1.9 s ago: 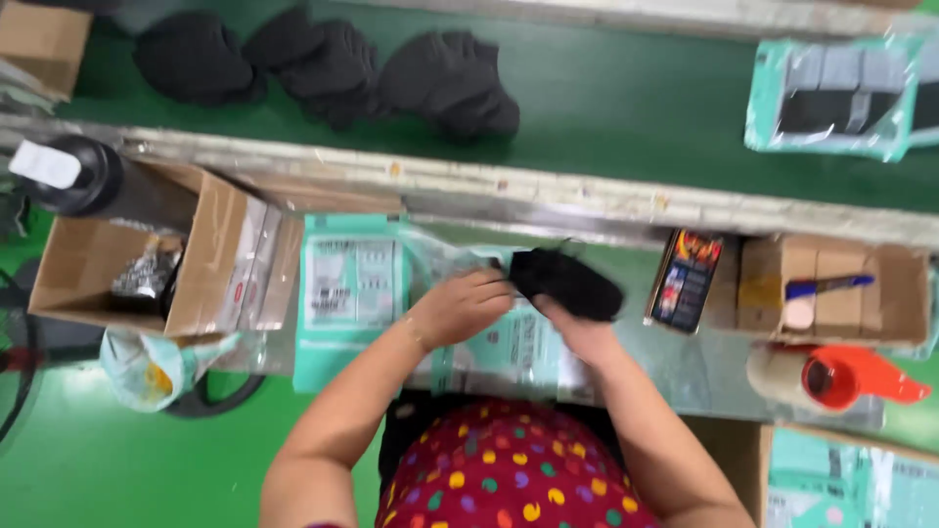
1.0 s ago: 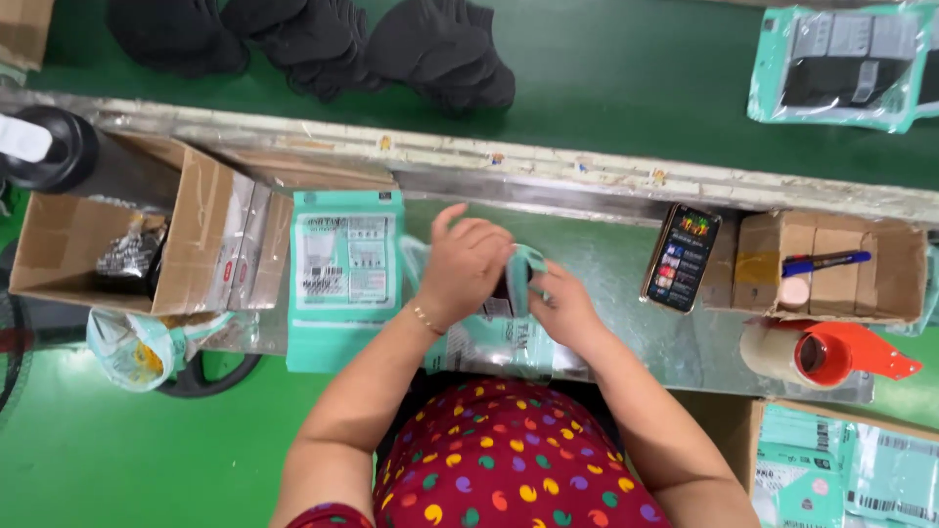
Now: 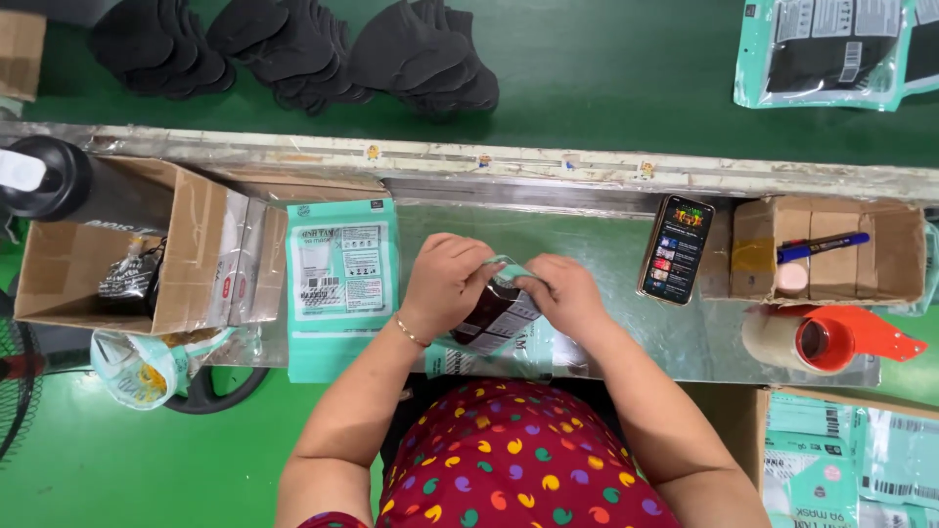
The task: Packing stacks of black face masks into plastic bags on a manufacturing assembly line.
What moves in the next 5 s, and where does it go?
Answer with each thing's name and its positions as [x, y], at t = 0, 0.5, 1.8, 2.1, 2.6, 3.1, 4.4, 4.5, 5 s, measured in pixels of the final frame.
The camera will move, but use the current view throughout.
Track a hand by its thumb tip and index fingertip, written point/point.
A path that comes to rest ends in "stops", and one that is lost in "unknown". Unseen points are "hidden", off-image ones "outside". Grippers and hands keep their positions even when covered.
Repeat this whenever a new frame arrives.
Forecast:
stack of black face masks: [491, 311] [723, 115] [864, 80] stops
stack of black face masks: [424, 56] [424, 65] [525, 281] [530, 286] [537, 292] [554, 259] [486, 297] [487, 306] [510, 314]
teal and clear plastic bag: [496, 309] [710, 97] [855, 66] stops
teal and clear plastic bag: [342, 280] [342, 280] [353, 290] [352, 286] [349, 282] [449, 255] [492, 292] [495, 306] [514, 311]
left hand: [498, 268]/[493, 265] [471, 115]/[429, 51] [357, 224]/[344, 224] [358, 224]/[344, 228] [348, 220]/[343, 222] [463, 293]/[474, 286] [479, 236]/[478, 235] [501, 279]/[495, 274] [510, 277]/[504, 273]
right hand: [520, 284]/[523, 277] [635, 240]/[624, 220] [532, 301]/[531, 273] [546, 283]/[547, 267] [529, 296]/[536, 267] [524, 281]/[535, 239] [516, 304]/[515, 293] [530, 290]/[534, 252] [513, 282]/[514, 277]

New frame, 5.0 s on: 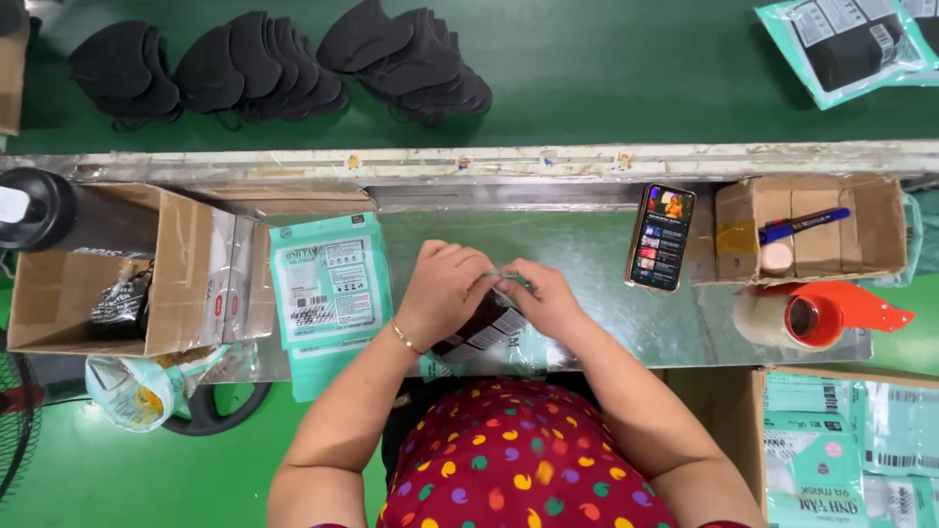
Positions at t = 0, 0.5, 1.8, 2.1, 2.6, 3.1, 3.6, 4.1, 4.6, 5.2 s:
stack of black face masks: [481, 318] [467, 297] [823, 43] stops
stack of black face masks: [406, 60] [406, 60] [493, 289] [478, 288] [479, 293] [498, 279] [513, 257] [495, 267] [447, 305] [439, 303]
teal and clear plastic bag: [487, 315] [476, 294] [799, 35] stops
teal and clear plastic bag: [329, 282] [329, 282] [329, 282] [329, 282] [324, 296] [357, 258] [403, 247] [436, 292] [437, 297] [447, 293]
left hand: [495, 280]/[488, 276] [463, 252]/[455, 247] [481, 310]/[483, 244] [468, 316]/[453, 234] [326, 236]/[313, 229] [397, 250]/[390, 236] [440, 288]/[448, 276] [450, 266]/[441, 258] [476, 255]/[476, 252] [471, 250]/[465, 244]
right hand: [500, 285]/[501, 280] [520, 287]/[525, 285] [497, 318]/[531, 228] [492, 312]/[502, 239] [499, 294]/[496, 271] [503, 305]/[499, 297] [502, 282]/[505, 256] [489, 304]/[482, 270] [489, 305]/[479, 294] [506, 280]/[506, 230]

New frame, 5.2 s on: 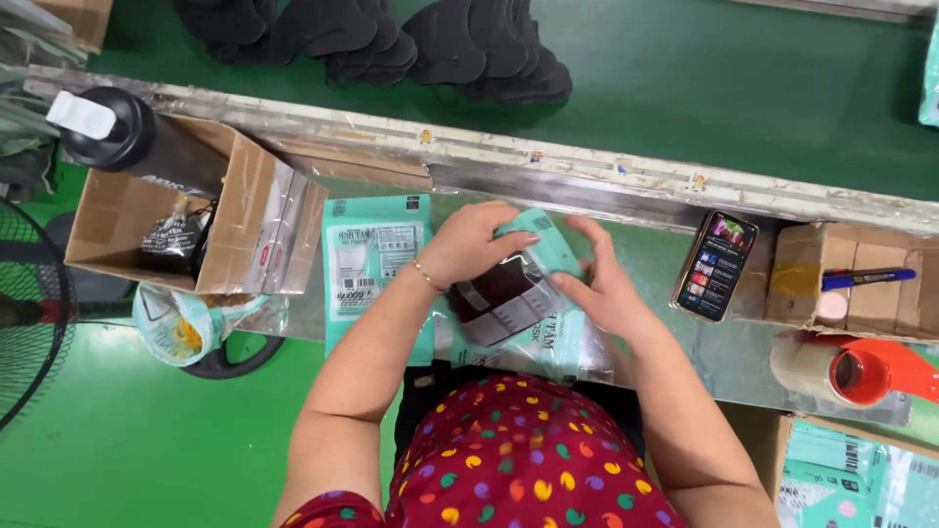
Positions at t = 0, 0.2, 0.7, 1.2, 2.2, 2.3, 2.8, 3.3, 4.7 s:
stack of black face masks: [500, 290] [545, 274] [563, 277] [563, 234] [906, 88] stops
stack of black face masks: [486, 48] [486, 48] [486, 48] [486, 48] [532, 255] [530, 253] [536, 274] [546, 270] [533, 261]
teal and clear plastic bag: [514, 282] [552, 270] [566, 277] [571, 235] [895, 69] stops
teal and clear plastic bag: [376, 268] [376, 268] [376, 268] [376, 268] [376, 268] [376, 268] [376, 268] [369, 262] [475, 297]
left hand: [531, 243]/[524, 236] [567, 241]/[567, 230] [567, 247]/[570, 240] [518, 192]/[512, 173] [514, 277]/[505, 197] [520, 297]/[511, 212] [425, 241]/[437, 223] [406, 224]/[393, 222] [496, 241]/[485, 243]
right hand: [555, 279]/[566, 230] [564, 269]/[574, 224] [594, 258]/[598, 254] [623, 244]/[617, 243] [542, 287]/[565, 232] [534, 294]/[581, 222] [538, 293]/[531, 272] [558, 294]/[550, 268] [530, 297]/[524, 285]

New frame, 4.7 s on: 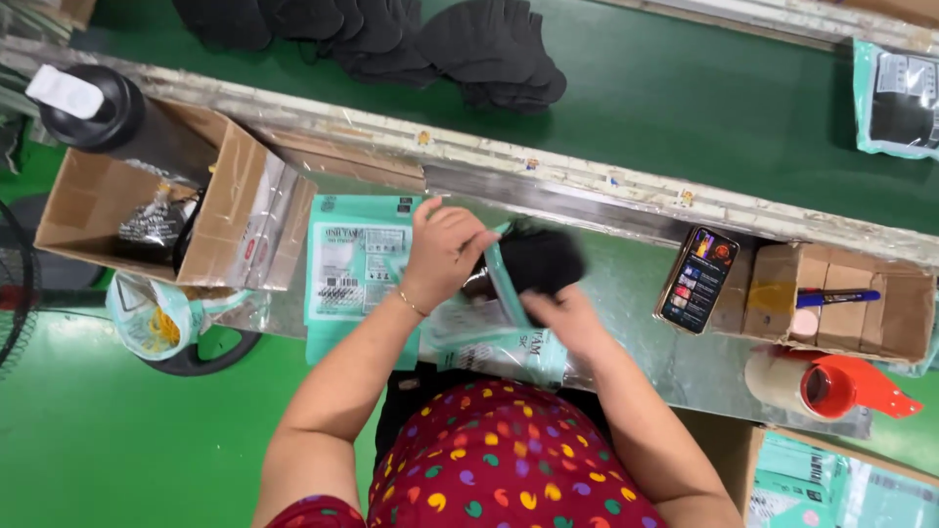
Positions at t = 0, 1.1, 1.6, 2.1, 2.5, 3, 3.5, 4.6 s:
stack of black face masks: [531, 264] [496, 308] [510, 296] [504, 286] [723, 172] [784, 98] stops
stack of black face masks: [491, 51] [491, 51] [491, 51] [491, 51] [491, 51] [585, 203] [532, 291] [569, 255]
teal and clear plastic bag: [477, 298] [502, 304] [519, 290] [511, 283] [713, 160] [785, 83] stops
teal and clear plastic bag: [359, 264] [359, 264] [359, 264] [359, 264] [359, 264] [359, 264] [359, 264] [460, 255]
left hand: [497, 242]/[486, 244] [520, 279]/[512, 271] [519, 276]/[514, 270] [510, 256]/[503, 253] [472, 109]/[452, 78] [534, 220]/[577, 208] [508, 313]/[513, 230] [478, 297]/[493, 287]
right hand: [526, 300]/[520, 288] [526, 286]/[524, 280] [518, 290]/[520, 265] [530, 288]/[536, 280] [624, 260]/[603, 263] [586, 262]/[644, 240] [522, 300]/[529, 257] [550, 270]/[554, 258]

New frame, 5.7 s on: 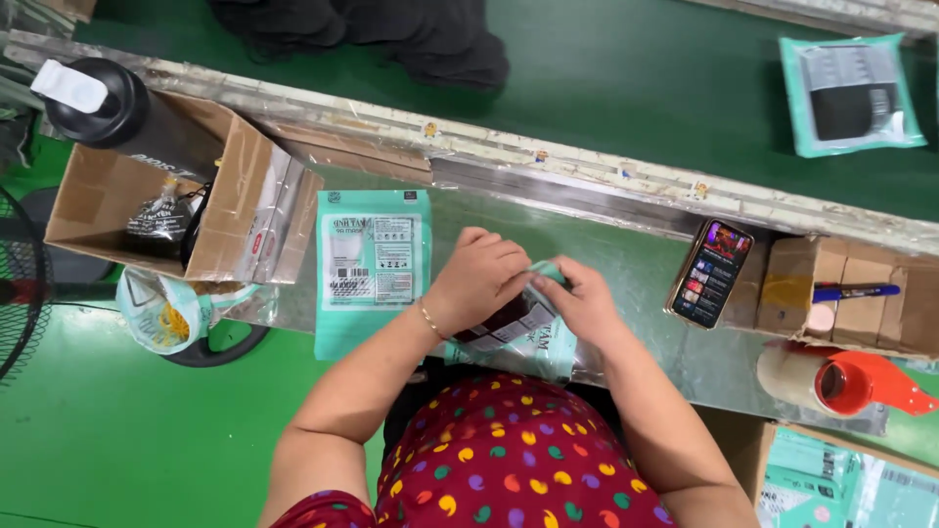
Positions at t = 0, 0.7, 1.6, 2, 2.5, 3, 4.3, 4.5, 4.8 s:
stack of black face masks: [502, 314] [504, 308] [818, 81] stops
stack of black face masks: [425, 38] [425, 38] [532, 77] [536, 262] [547, 281] [542, 275] [567, 258] [542, 261] [512, 312]
teal and clear plastic bag: [509, 308] [512, 298] [848, 63] stops
teal and clear plastic bag: [373, 264] [373, 264] [373, 264] [373, 264] [373, 264] [375, 262] [462, 247] [495, 306] [494, 312]
left hand: [529, 281]/[521, 274] [522, 269]/[509, 259] [529, 112]/[544, 103] [513, 291]/[505, 214] [469, 263]/[484, 235] [381, 209]/[364, 197] [506, 287]/[518, 281] [494, 246]/[488, 234] [526, 269]/[528, 271]
right hand: [537, 286]/[534, 281] [539, 280]/[547, 273] [603, 264]/[628, 230] [535, 297]/[563, 225] [543, 281]/[545, 253] [546, 287]/[546, 264] [521, 288]/[525, 273] [541, 288]/[543, 274] [512, 325]/[508, 314]

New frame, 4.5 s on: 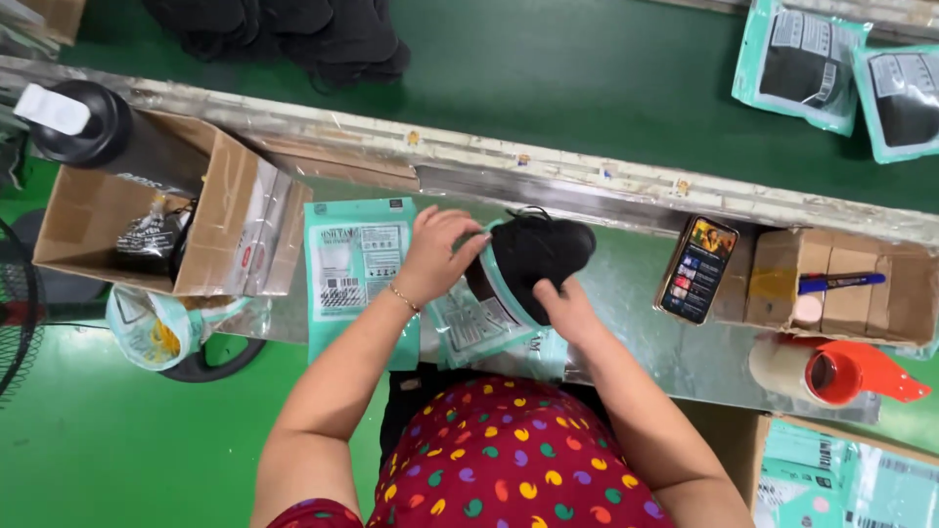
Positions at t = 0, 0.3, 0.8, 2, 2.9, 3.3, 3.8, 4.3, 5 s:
stack of black face masks: [534, 261] [504, 312] [487, 308] [676, 163] stops
stack of black face masks: [337, 37] [337, 37] [337, 37] [472, 71] [544, 263] [531, 253] [614, 207] [558, 261] [522, 257]
teal and clear plastic bag: [484, 305] [484, 311] [491, 302] [668, 150] stops
left hand: [484, 247]/[478, 235] [516, 268]/[518, 270] [515, 276]/[509, 268] [436, 105]/[446, 80] [506, 268]/[479, 213] [505, 244]/[486, 209] [506, 181]/[496, 158] [507, 110]/[511, 99] [495, 278]/[481, 210]
right hand: [534, 288]/[536, 274] [505, 326]/[501, 315] [522, 281]/[520, 274] [574, 263]/[582, 241] [547, 287]/[549, 262] [504, 326]/[499, 299] [598, 236]/[600, 221] [554, 288]/[559, 265] [505, 302]/[510, 256]

